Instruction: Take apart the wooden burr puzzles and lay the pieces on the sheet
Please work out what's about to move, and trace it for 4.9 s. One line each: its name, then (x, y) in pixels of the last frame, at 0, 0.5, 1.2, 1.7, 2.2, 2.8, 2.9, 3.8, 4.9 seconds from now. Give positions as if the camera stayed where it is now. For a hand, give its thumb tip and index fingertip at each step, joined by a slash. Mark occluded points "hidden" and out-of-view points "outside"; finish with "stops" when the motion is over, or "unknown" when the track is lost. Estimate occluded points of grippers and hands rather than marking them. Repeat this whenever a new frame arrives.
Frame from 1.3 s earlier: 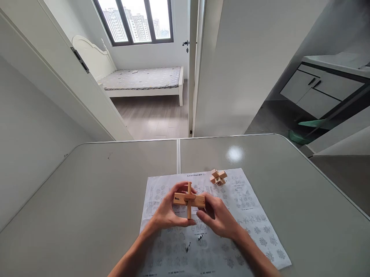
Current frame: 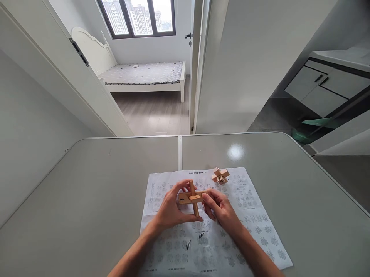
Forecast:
dark wooden piece with side notch: (195, 199) (198, 201) (196, 197) (195, 203) (184, 190) (173, 179) (171, 178) stops
dark wooden notched piece with logo: (191, 198) (189, 198) (192, 191) (193, 188) (198, 183) (201, 180) (200, 180) (199, 181) (191, 198)
dark wooden slotted piece: (194, 199) (196, 199) (197, 195) (198, 189) (201, 186) (204, 184) (204, 184) (202, 185) (192, 202)
left hand: (202, 221)/(194, 182) (202, 224)/(194, 182) (200, 219)/(192, 196) (199, 213)/(189, 200) unknown
right hand: (203, 194)/(202, 204) (202, 195)/(200, 206) (203, 197)/(200, 206) (204, 194)/(201, 201) (208, 188)/(207, 199) (211, 186)/(210, 197) (211, 186)/(209, 197) (209, 188)/(207, 198) (202, 209)/(191, 190)

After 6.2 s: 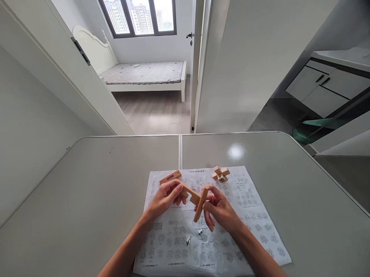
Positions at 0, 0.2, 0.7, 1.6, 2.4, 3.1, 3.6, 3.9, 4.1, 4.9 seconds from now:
dark wooden notched piece with logo: (191, 194) (191, 194) (190, 192) (194, 194) (191, 183) (193, 191) (169, 171) (163, 166) (163, 167) (165, 171)
dark wooden slotted piece: (201, 205) (201, 205) (203, 202) (209, 204) (208, 192) (200, 194) (174, 172) (167, 168) (167, 169) (171, 177)
left hand: (183, 185)/(185, 195) (183, 185)/(185, 195) (182, 183)/(184, 194) (185, 186)/(185, 196) (182, 182)/(179, 188) (195, 199)/(191, 199) (171, 177)/(170, 174) (163, 171)/(163, 169) (163, 171)/(163, 170) (163, 173)/(162, 175)
right hand: (200, 202)/(201, 197) (201, 200)/(201, 197) (204, 196)/(201, 196) (210, 194)/(204, 196) (210, 188)/(206, 187) (200, 195)/(203, 198) (198, 194)/(197, 192) stops

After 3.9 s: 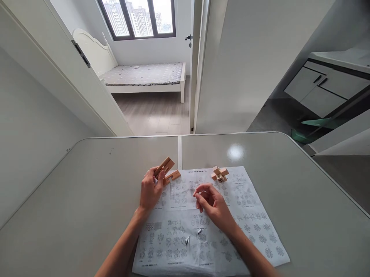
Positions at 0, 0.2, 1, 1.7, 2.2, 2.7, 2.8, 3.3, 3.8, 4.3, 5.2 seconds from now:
dark wooden notched piece with logo: (162, 166) (163, 167) (165, 171) (165, 171) (165, 172) (165, 171) (164, 171) (162, 175) stops
dark wooden slotted piece: (166, 168) (166, 170) (170, 177) (171, 176) (169, 177) stops
light wooden notched block: (220, 174) (220, 174) (220, 174) (220, 174) (220, 174) (220, 173) (219, 173) (215, 173) (202, 194) (192, 195) (194, 201)
light wooden notched block: (219, 172) (219, 172) (219, 172) (219, 172) (219, 172) (218, 172) (217, 172) (214, 172) (200, 192) (190, 193) (194, 197)
light wooden block with logo: (221, 175) (221, 175) (221, 175) (221, 175) (221, 175) (221, 175) (220, 175) (216, 174) (204, 193) (193, 195) (196, 202)
left hand: (163, 171)/(162, 170) (163, 171)/(163, 171) (163, 174)/(162, 176) (162, 174)/(161, 173) (177, 181)/(166, 168) (174, 183)/(168, 167) (174, 182)/(169, 167) (177, 185)/(180, 182) (197, 210)/(195, 180) (197, 210)/(194, 184) (199, 219)/(200, 191)
right hand: (196, 194)/(197, 194) (197, 194)/(197, 193) (197, 194)/(197, 194) (197, 194)/(197, 194) (200, 190)/(200, 189) (210, 184)/(215, 175) (211, 183)/(216, 174) (211, 183)/(211, 185) (214, 193)/(218, 206) (203, 196)/(196, 194) (194, 206)/(193, 215)

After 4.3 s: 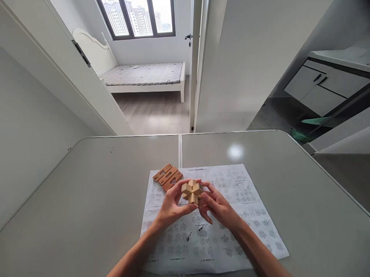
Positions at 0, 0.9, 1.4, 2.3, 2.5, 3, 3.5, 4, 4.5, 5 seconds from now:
light wooden notched block: (192, 192) (195, 198) (196, 198) (194, 193) (193, 194) (188, 198) (193, 191) (192, 191) (193, 195) (177, 178)
light wooden notched block: (191, 190) (194, 194) (195, 195) (193, 191) (191, 192) (188, 191) (188, 188) (186, 189) (184, 194) (197, 182)
light wooden block with logo: (194, 192) (196, 199) (198, 197) (196, 191) (196, 191) (194, 198) (198, 189) (197, 189) (189, 195) (200, 183)
left hand: (197, 207)/(195, 182) (200, 215)/(200, 189) (205, 213)/(198, 188) (198, 202)/(195, 187) (194, 197)/(196, 191) (184, 194)/(194, 199) (200, 204)/(195, 179) (199, 203)/(193, 182) (200, 210)/(196, 184) (183, 183)/(176, 169)
right hand: (203, 193)/(196, 191) (195, 203)/(194, 211) (196, 199)/(191, 194) (201, 191)/(199, 187) (200, 196)/(198, 182) (195, 202)/(192, 190) (201, 193)/(198, 189) (199, 193)/(195, 189) (196, 199)/(192, 197) (200, 188)/(201, 188)

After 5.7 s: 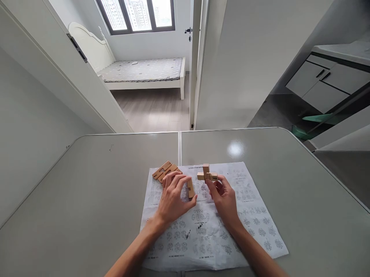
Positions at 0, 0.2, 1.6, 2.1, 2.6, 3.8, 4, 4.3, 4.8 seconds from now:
light wooden notched block: (190, 189) (185, 187) (181, 179) stops
light wooden notched block: (206, 172) (206, 172) (191, 190) (198, 199) (201, 204) (191, 190) (190, 190) (191, 189) (188, 192)
light wooden block with logo: (208, 176) (208, 176) (198, 190) (200, 189) (202, 191) (197, 198) (196, 198) (196, 199) (192, 197)
left hand: (194, 194)/(193, 179) (188, 189)/(191, 176) (192, 189)/(188, 189) (200, 199)/(197, 200) (199, 203)/(201, 205) (193, 188)/(194, 184) (192, 187)/(194, 184) (190, 188)/(193, 179) (193, 198)/(193, 176)
right hand: (207, 180)/(209, 182) (207, 181)/(208, 182) (198, 192)/(198, 193) (201, 187)/(201, 192) (203, 185)/(208, 183) (198, 188)/(192, 181) stops

